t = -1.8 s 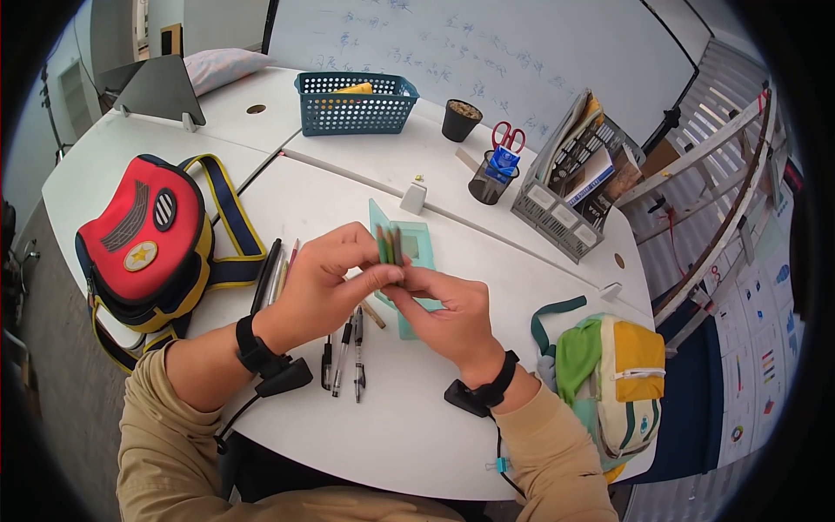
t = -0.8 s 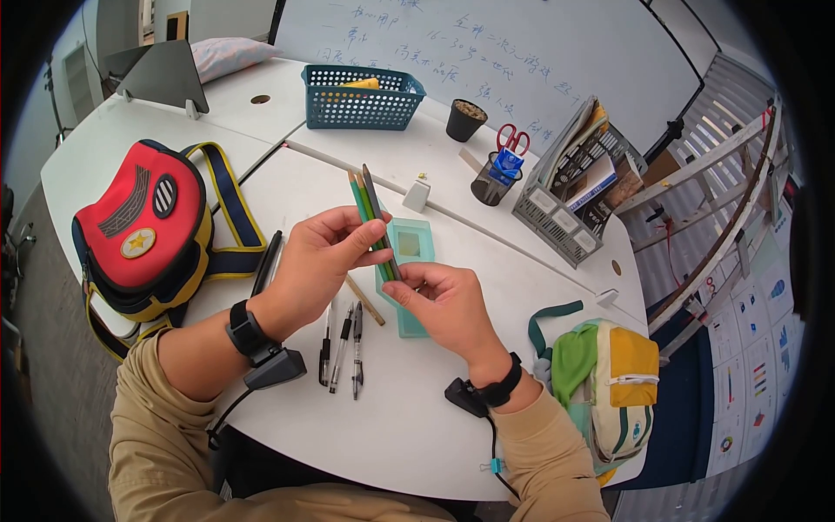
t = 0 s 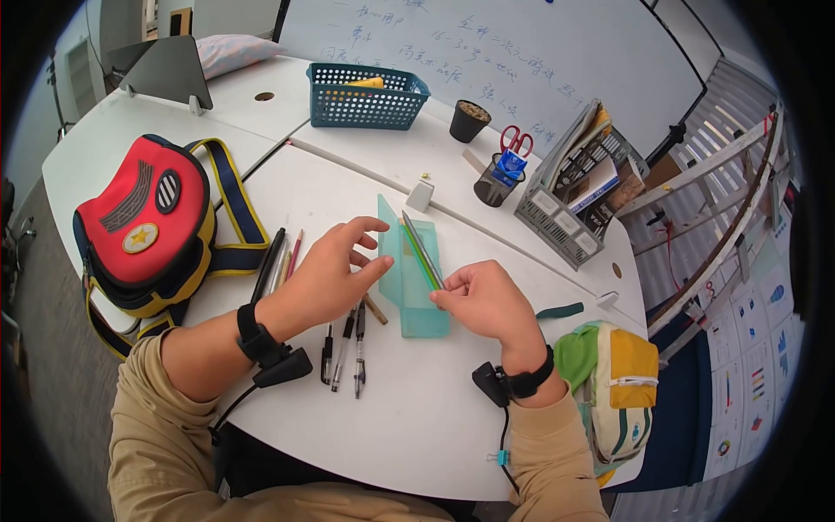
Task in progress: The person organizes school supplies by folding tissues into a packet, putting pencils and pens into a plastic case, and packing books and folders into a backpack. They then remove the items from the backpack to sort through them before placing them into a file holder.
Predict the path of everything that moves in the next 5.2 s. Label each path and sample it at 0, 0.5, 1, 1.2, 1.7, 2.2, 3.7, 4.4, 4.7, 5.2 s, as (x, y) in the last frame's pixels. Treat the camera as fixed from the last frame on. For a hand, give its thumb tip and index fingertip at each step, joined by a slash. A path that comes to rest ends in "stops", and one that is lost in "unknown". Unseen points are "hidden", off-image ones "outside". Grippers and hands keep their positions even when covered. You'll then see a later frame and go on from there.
green pencils: (423, 257) (419, 263) (411, 269) stops
gray pencil: (424, 251) (424, 259) (417, 264) (417, 264) (416, 263) (416, 262) (522, 175) hidden hidden hidden
red pencil: (294, 257) (294, 257) (294, 257) (294, 257) (294, 257) (294, 257) (294, 257) (294, 257) (294, 257) (315, 268)
left hand: (389, 262)/(382, 230) (390, 263)/(385, 236) (390, 266)/(386, 236) (389, 266)/(385, 238) (388, 267)/(384, 238) (385, 267)/(382, 238) (388, 262)/(386, 234) (298, 214)/(286, 217) (297, 235)/(282, 238) (323, 213)/(307, 223)
right hand: (435, 298)/(447, 300) (430, 297)/(443, 283) (424, 294)/(433, 289) (426, 289)/(432, 288) (427, 287)/(432, 287) (426, 295)/(433, 286) (527, 174)/(532, 181) (473, 237)/(471, 245) (452, 258)/(449, 265) (471, 247)/(466, 251)

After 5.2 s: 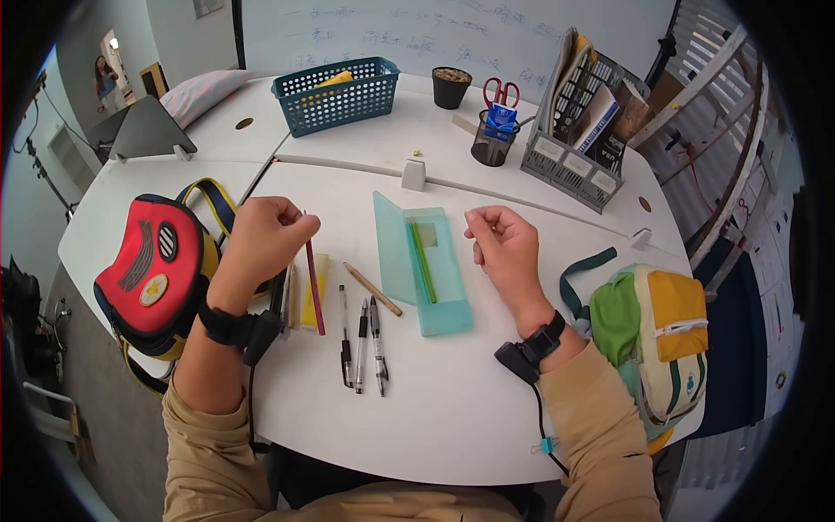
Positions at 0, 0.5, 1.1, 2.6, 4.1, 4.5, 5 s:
red pencil: (313, 277) (370, 256) (442, 250) (418, 259) stops
clear pen with black cap: (344, 337) (344, 337) (344, 337) (344, 337) (346, 358) (367, 355) (388, 240)
left hand: (308, 222)/(296, 235) (343, 202)/(350, 214) (360, 230)/(355, 214) (282, 210)/(272, 212) (332, 349)/(341, 345) (359, 358)/(369, 357) (394, 256)/(384, 255)
right hand: (469, 216)/(466, 221) (397, 293)/(399, 280) (452, 258)/(457, 252) (460, 234)/(461, 240) (458, 237)/(460, 242) (461, 233)/(462, 239) (409, 288)/(411, 278)

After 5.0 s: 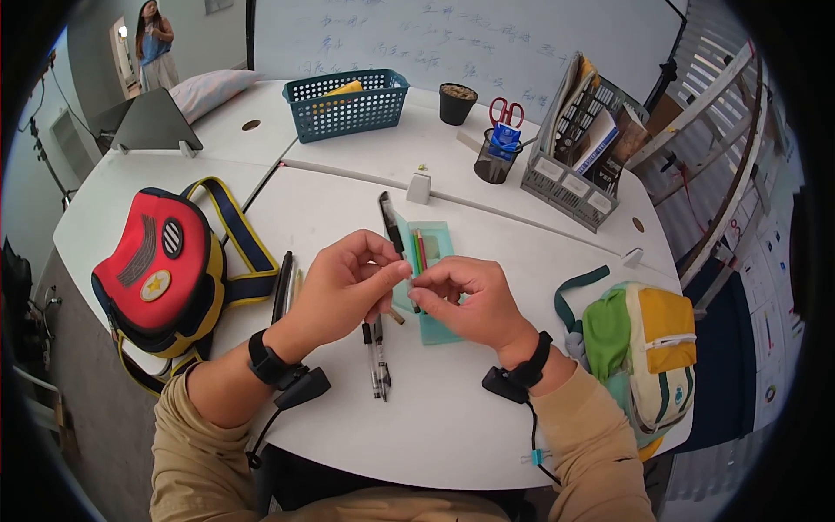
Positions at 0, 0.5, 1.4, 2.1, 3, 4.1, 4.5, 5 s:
clear pen with black cap: (399, 251) (432, 241) (431, 269) stops
white pen with black grip: (372, 355) (372, 355) (372, 355) (354, 345) (443, 246) (438, 272) stops
black and clear retractable pen: (382, 355) (382, 355) (382, 355) (382, 355) (382, 355) (373, 386) (402, 270) (404, 272)
left hand: (405, 266)/(394, 265) (388, 259)/(375, 256) (361, 336)/(341, 344) (362, 321)/(343, 334) (363, 273)/(346, 275) (392, 359)/(382, 362) (377, 234)/(376, 245) (383, 242)/(387, 249)
right hand: (416, 297)/(419, 287) (430, 271)/(435, 273) (439, 285)/(448, 286) (439, 272)/(448, 279) (449, 254)/(454, 261) (450, 279)/(453, 277) (420, 280)/(417, 282) (412, 299)/(416, 291)

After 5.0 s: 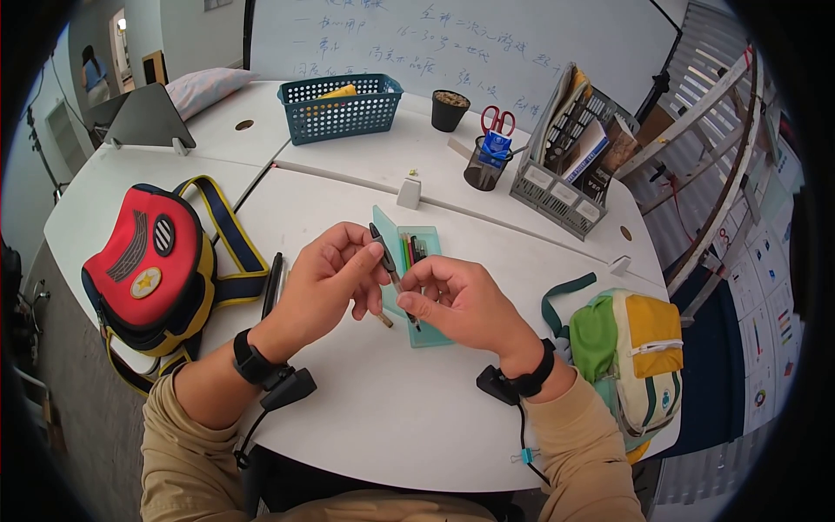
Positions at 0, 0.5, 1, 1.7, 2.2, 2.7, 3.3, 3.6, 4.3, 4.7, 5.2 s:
black and clear retractable pen: (394, 275) (438, 269) (435, 277) stops
thick wooden pencil: (384, 317) (384, 317) (384, 317) (371, 317) (424, 304) (411, 282) (412, 270) (415, 270) (412, 279) stops
thin wooden pencil: (282, 291) (282, 291) (282, 291) (282, 291) (282, 291) (282, 291) (282, 291) (282, 291) (282, 291) (282, 291) (304, 313)
left hand: (374, 245)/(378, 252) (373, 248)/(375, 244) (344, 226)/(345, 221) (350, 311)/(358, 307) (393, 307)/(399, 299) (386, 274)/(389, 248) (386, 283)/(386, 257) (385, 284)/(386, 261) (367, 260)/(368, 243) (289, 258)/(277, 251) (294, 279)/(275, 276)
right hand: (401, 302)/(406, 294) (437, 278)/(446, 271) (439, 277)/(446, 279) (444, 255)/(452, 268) (433, 269)/(423, 291) (427, 284)/(412, 276) (415, 295)/(414, 286) (418, 298)/(415, 287) (424, 275)/(426, 269) (445, 250)/(445, 263) (449, 247)/(447, 262)

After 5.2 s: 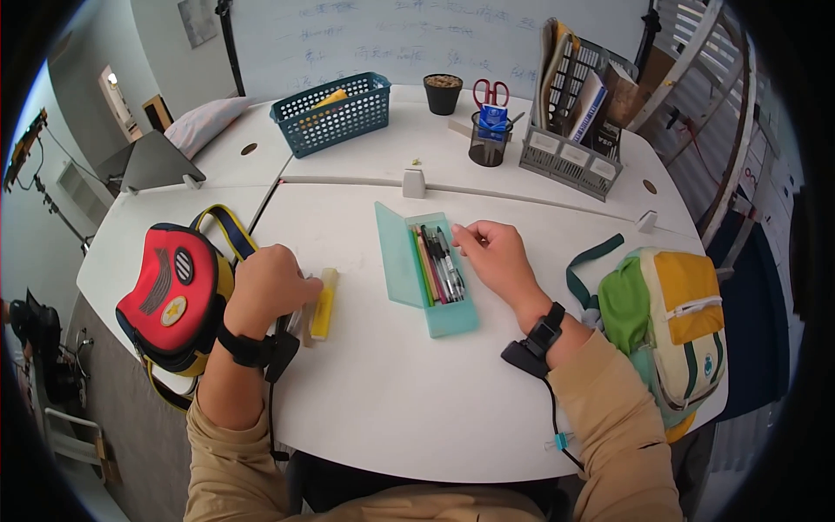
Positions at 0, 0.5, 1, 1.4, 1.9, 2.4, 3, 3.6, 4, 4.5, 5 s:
teal plastic pencil case: (436, 274) (436, 274) (436, 274) (436, 274) (436, 274) (426, 276) (407, 286) stops
thin wooden pencil: (308, 317) (351, 299) (382, 257) (408, 270) stops
left hand: (308, 286)/(290, 286) (340, 250)/(341, 261) (365, 241)/(375, 245) (387, 267)/(378, 251) (391, 272)/(379, 254) (395, 270)/(382, 246) (402, 298)/(392, 263) (363, 267)/(360, 240) (303, 273)/(294, 266) (300, 286)/(289, 275) (311, 279)/(296, 276)
right hand: (455, 230)/(458, 246) (455, 225)/(447, 243) (415, 265)/(421, 259) (423, 266)/(440, 271) (424, 254)/(431, 254) (457, 225)/(449, 254) (423, 261)/(437, 254) (425, 269)/(441, 252) (430, 264)/(444, 250) (431, 264)/(444, 249) (430, 259)/(441, 256)

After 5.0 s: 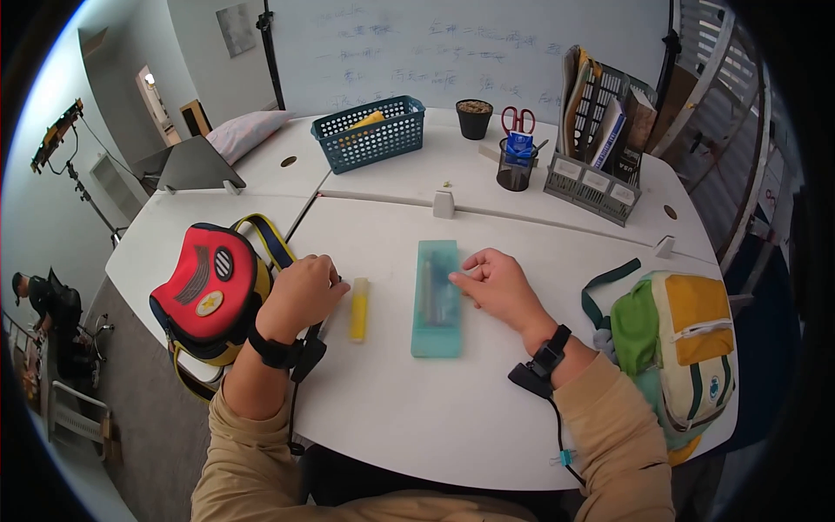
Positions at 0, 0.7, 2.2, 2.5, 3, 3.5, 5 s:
white mechanical pencil: (326, 308) (326, 308) hidden (348, 305) (424, 275) (442, 267) (438, 285)
left hand: (344, 286)/(329, 282) (455, 347)/(423, 274) (341, 300)/(331, 297) (359, 266)/(356, 274) (397, 255)/(401, 258) (399, 264)/(396, 257) (421, 286)/(419, 276)
right hand: (454, 274)/(464, 272) (458, 264)/(456, 284) (456, 276)/(464, 272) (468, 250)/(465, 270) (443, 289)/(445, 290) (451, 281)/(466, 295) (445, 283)/(451, 294)

